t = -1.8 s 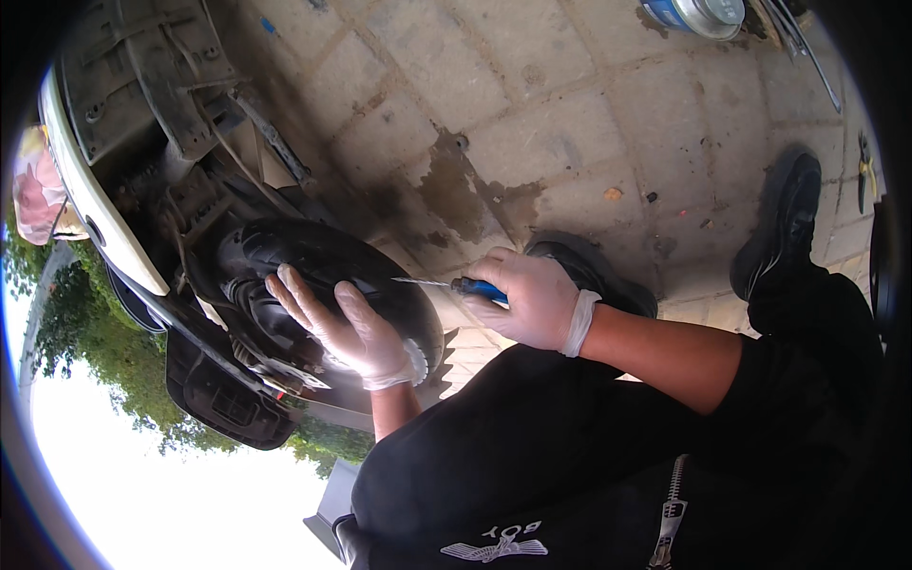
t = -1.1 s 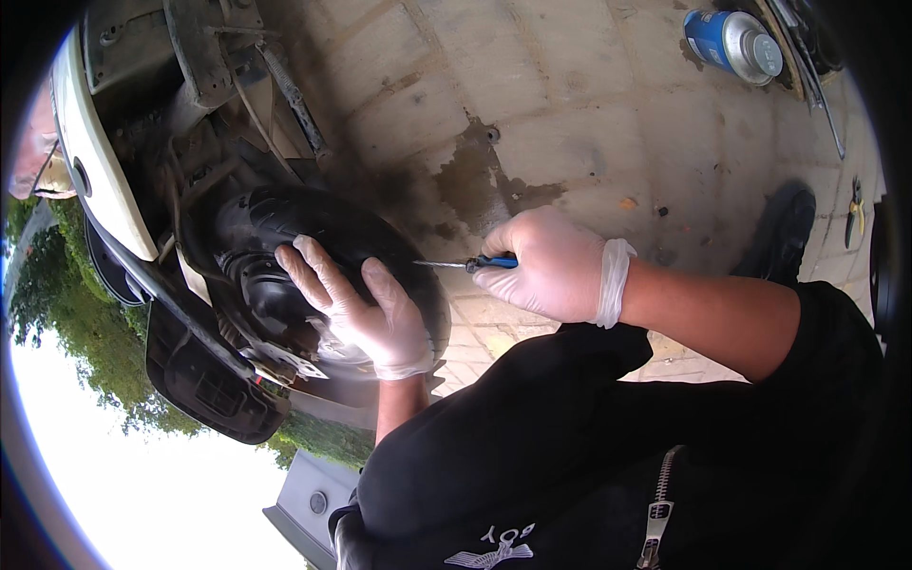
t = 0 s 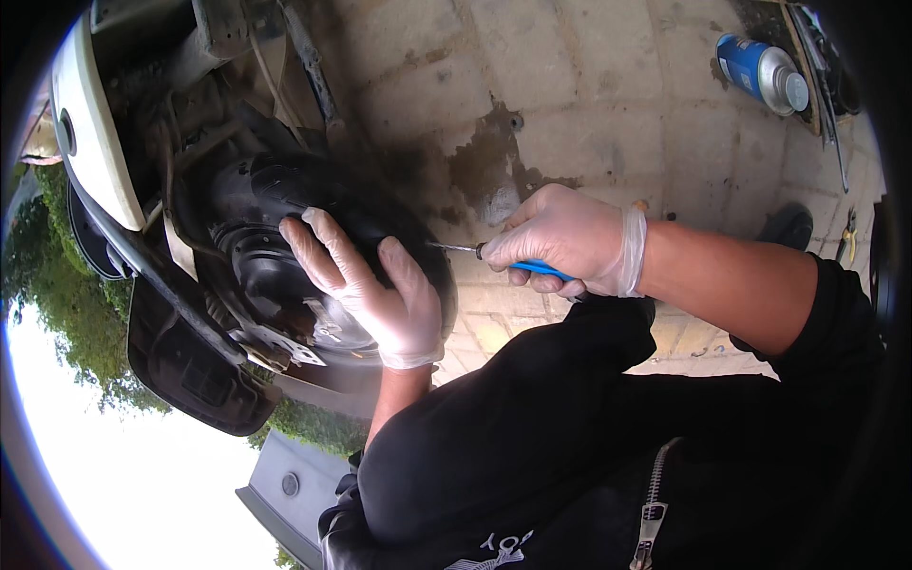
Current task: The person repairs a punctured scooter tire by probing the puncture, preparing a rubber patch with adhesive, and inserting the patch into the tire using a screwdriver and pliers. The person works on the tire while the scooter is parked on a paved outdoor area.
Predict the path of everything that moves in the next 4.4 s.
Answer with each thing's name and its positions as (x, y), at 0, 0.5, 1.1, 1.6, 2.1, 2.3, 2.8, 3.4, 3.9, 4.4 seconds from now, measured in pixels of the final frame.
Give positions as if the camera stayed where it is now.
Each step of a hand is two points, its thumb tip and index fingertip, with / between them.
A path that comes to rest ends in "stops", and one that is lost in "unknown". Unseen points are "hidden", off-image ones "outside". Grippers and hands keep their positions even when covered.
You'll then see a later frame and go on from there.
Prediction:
blue-handled tire probe: (499, 256) (502, 263) (474, 251) (467, 253) (496, 253) (478, 248) (489, 251) (465, 226) (496, 238) (448, 238)
left hand: (385, 247)/(316, 211) (405, 253)/(343, 214) (388, 248)/(331, 210) (379, 244)/(323, 207) (383, 240)/(319, 205) (380, 237)/(315, 203) (367, 228)/(307, 200) (371, 231)/(309, 199) (372, 226)/(309, 198) (364, 226)/(307, 196)
right hand: (496, 257)/(502, 245) (491, 273)/(508, 264) (488, 269)/(494, 247) (458, 241)/(483, 282) (500, 256)/(508, 248) (483, 254)/(496, 242) (460, 232)/(480, 270) (459, 237)/(484, 240) (500, 236)/(504, 224) (464, 265)/(462, 214)

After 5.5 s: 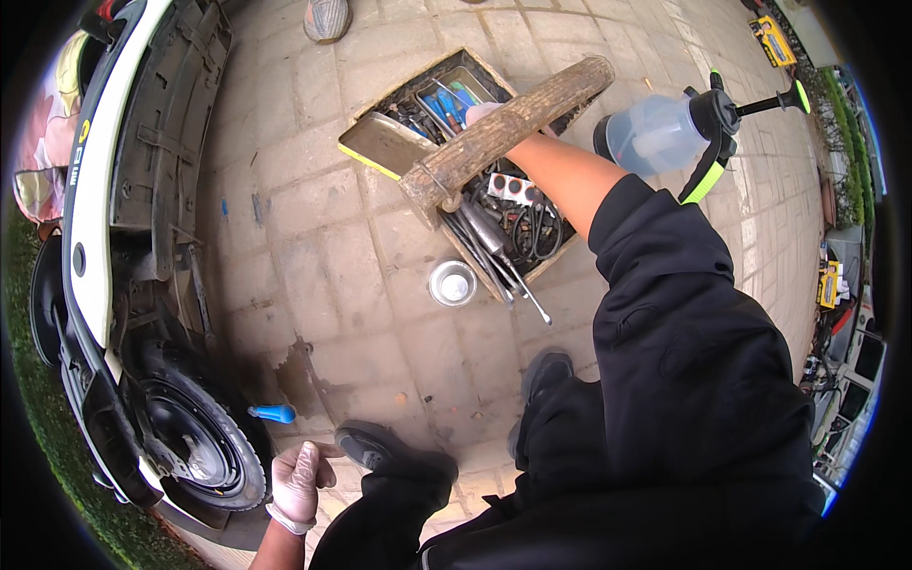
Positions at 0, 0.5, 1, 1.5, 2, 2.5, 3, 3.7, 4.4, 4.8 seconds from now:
rubber repair strip with blue and white backing: hidden hidden hidden (234, 411) outside (142, 475) (153, 499) (153, 491) (161, 485) (160, 477)
left hand: (306, 440)/(338, 458) (304, 444)/(334, 446) (277, 407)/(327, 407) (209, 325)/(333, 283) (66, 430)/(134, 535) (119, 515)/(82, 473) (164, 515)/(127, 486) (150, 503)/(136, 474) (149, 495)/(143, 462) (153, 500)/(139, 469)
right hand: (464, 137)/(475, 129) (454, 130)/(465, 125) (488, 132)/(503, 140) (267, 448)/(245, 462) (171, 561)/outside (178, 488)/(167, 485) (180, 516)/(155, 496) (173, 497)/(154, 488) (183, 498)/(162, 486) (182, 484)/(162, 475)

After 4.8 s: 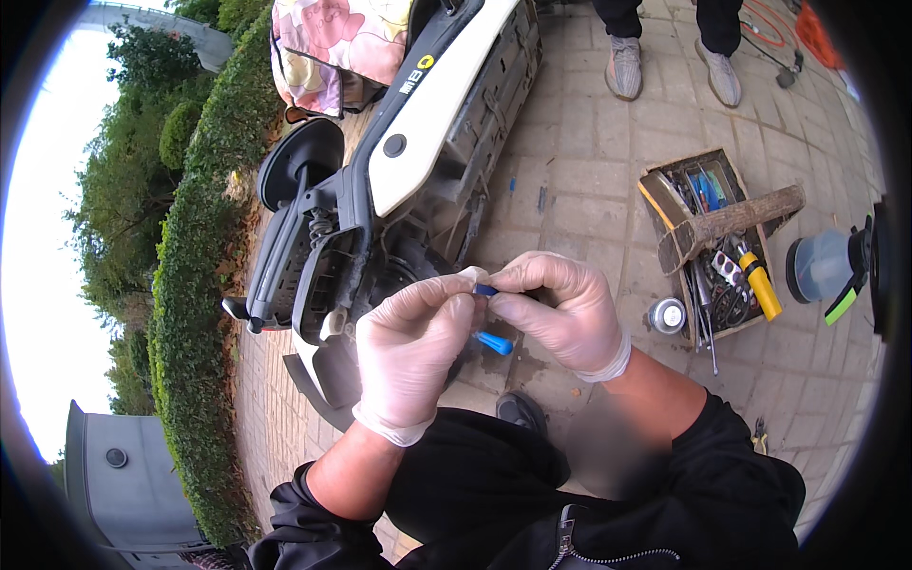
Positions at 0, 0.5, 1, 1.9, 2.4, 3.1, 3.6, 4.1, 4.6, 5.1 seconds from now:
rubber repair strip with blue and white backing: (489, 291) (486, 297) (499, 267) (495, 279) (495, 281) (497, 277) (497, 277) (497, 277) (495, 279) (481, 293)
left hand: (466, 301)/(471, 277) (464, 296)/(469, 288) (455, 275)/(465, 264) (467, 282)/(472, 257) (466, 284)/(478, 259) (471, 285)/(482, 255) (474, 286)/(483, 253) (472, 288)/(484, 254) (464, 286)/(479, 269) (459, 292)/(471, 287)
right hand: (497, 306)/(492, 290) (498, 312)/(491, 295) (501, 289)/(509, 270) (499, 295)/(502, 282) (498, 289)/(501, 288) (505, 289)/(512, 281) (505, 287)/(511, 279) (506, 286)/(513, 280) (513, 291)/(506, 279) (491, 307)/(494, 301)

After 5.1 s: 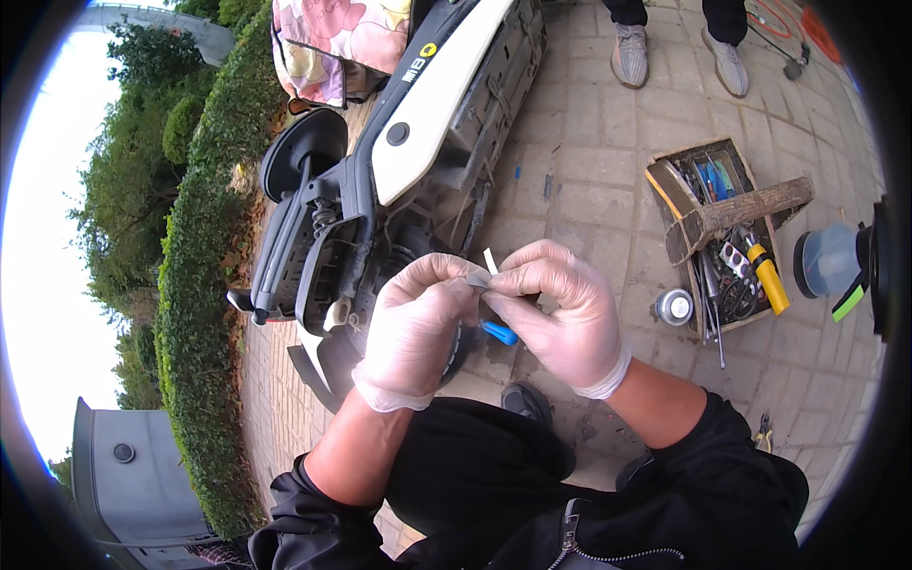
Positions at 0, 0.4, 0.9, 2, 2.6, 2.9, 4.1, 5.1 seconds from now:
rubber repair strip with blue and white backing: (484, 282) (481, 284) (483, 274) (477, 282) (483, 274) (494, 253) (476, 276) (527, 314)
left hand: (462, 281)/(475, 276) (473, 287)/(480, 277) (466, 276)/(474, 266) (476, 295)/(480, 283) (487, 288)/(489, 283) (479, 282)/(482, 284) (458, 276)/(454, 261) (506, 296)/(508, 282)
right hand: (495, 296)/(498, 290) (489, 294)/(493, 286) (494, 291)/(493, 278) (490, 295)/(488, 292) (498, 280)/(487, 243) (503, 272)/(507, 209) (485, 291)/(484, 233) (711, 313)/(713, 309)

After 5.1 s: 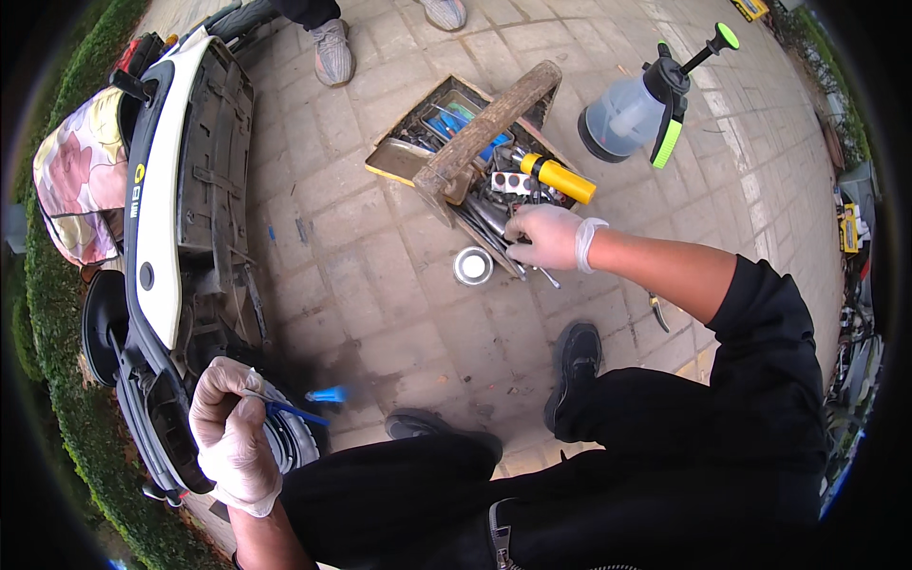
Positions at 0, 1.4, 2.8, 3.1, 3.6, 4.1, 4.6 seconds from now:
rubber repair strip with blue and white backing: (285, 408) (367, 340) (290, 412) (286, 414) (278, 404) (274, 399) (287, 397)
blue-handled plug insertion needle: (493, 147) (547, 293) (361, 418) (362, 420) (342, 404) stops
left hand: (255, 405)/(250, 392) (350, 325)/(341, 312) (283, 402)/(268, 401) (281, 403)/(266, 404) (271, 395)/(258, 394) (269, 396)/(254, 387) (272, 397)/(255, 386)
right hand: (510, 252)/(511, 244) (561, 311)/(562, 299) (398, 406)/(405, 399) (400, 413)/(403, 403) (388, 408)/(385, 380) (391, 410)/(393, 386) (395, 411)/(392, 383)

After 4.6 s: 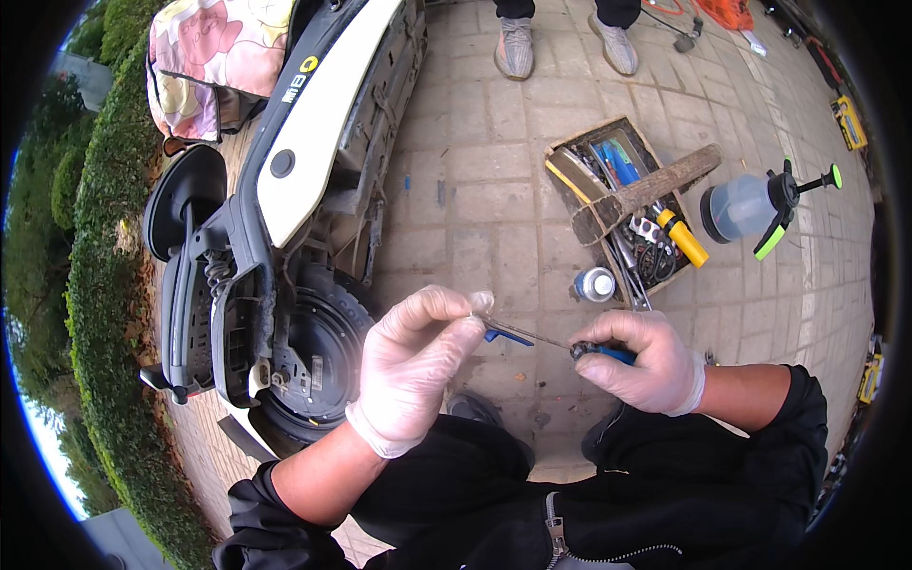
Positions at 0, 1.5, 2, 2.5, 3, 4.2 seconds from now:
rubber repair strip with blue and white backing: (500, 332) (494, 314) (490, 318) (479, 330) (475, 333) (494, 270)
blue-handled plug insertion needle: (580, 351) (577, 332) (571, 338) (566, 349) (567, 342) (567, 323)
left hand: (472, 329)/(470, 312) (468, 311)/(467, 294) (468, 315)/(465, 296) (468, 321)/(467, 307) (461, 314)/(456, 304) (464, 302)/(475, 297)
right hand: (580, 373)/(578, 349) (580, 346)/(574, 335) (572, 355)/(564, 347) (565, 370)/(561, 349) (564, 368)/(567, 336) (563, 343)/(583, 316)

